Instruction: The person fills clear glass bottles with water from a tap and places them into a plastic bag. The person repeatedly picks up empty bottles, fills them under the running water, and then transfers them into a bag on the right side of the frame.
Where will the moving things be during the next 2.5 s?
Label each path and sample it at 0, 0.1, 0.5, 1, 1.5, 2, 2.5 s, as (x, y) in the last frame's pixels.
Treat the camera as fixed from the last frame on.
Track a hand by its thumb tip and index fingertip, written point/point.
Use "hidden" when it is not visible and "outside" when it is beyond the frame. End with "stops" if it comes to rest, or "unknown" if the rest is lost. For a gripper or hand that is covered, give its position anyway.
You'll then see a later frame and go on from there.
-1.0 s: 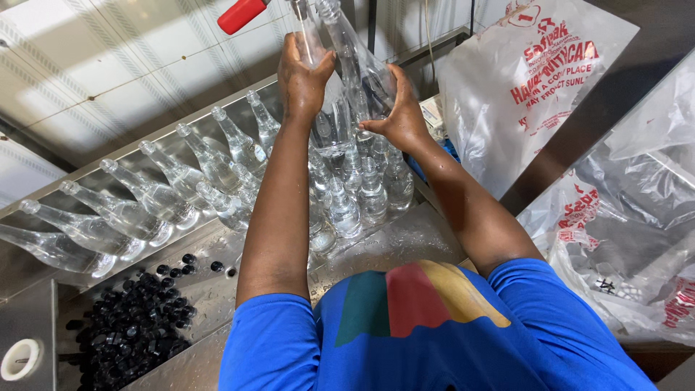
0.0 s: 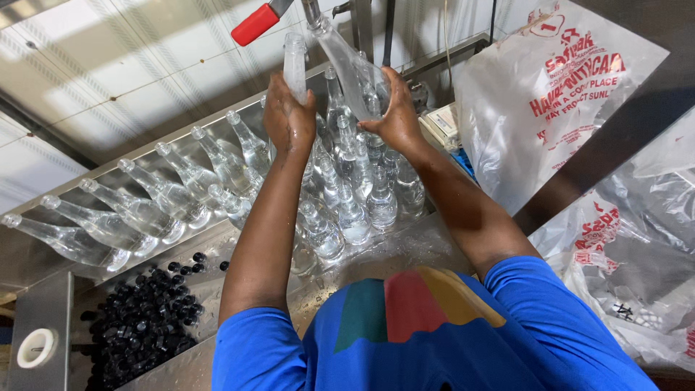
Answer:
clear glass bottle: (296, 106) (297, 106) (309, 98) (270, 145) (224, 214) (242, 218) (243, 211)
clear glass bottle: (357, 75) (356, 74) (377, 74) (362, 90) (346, 120) (350, 119) (349, 115)
left hand: (309, 92)/(289, 82) (308, 92)/(291, 84) (321, 89)/(303, 78) (277, 125)/(257, 119) (243, 221)/(213, 218) (259, 225)/(223, 223) (360, 71)/(327, 50)
right hand: (359, 126)/(387, 66) (357, 127)/(387, 67) (380, 126)/(408, 68) (353, 135)/(381, 76) (342, 139)/(355, 91) (347, 139)/(358, 91) (336, 138)/(362, 87)

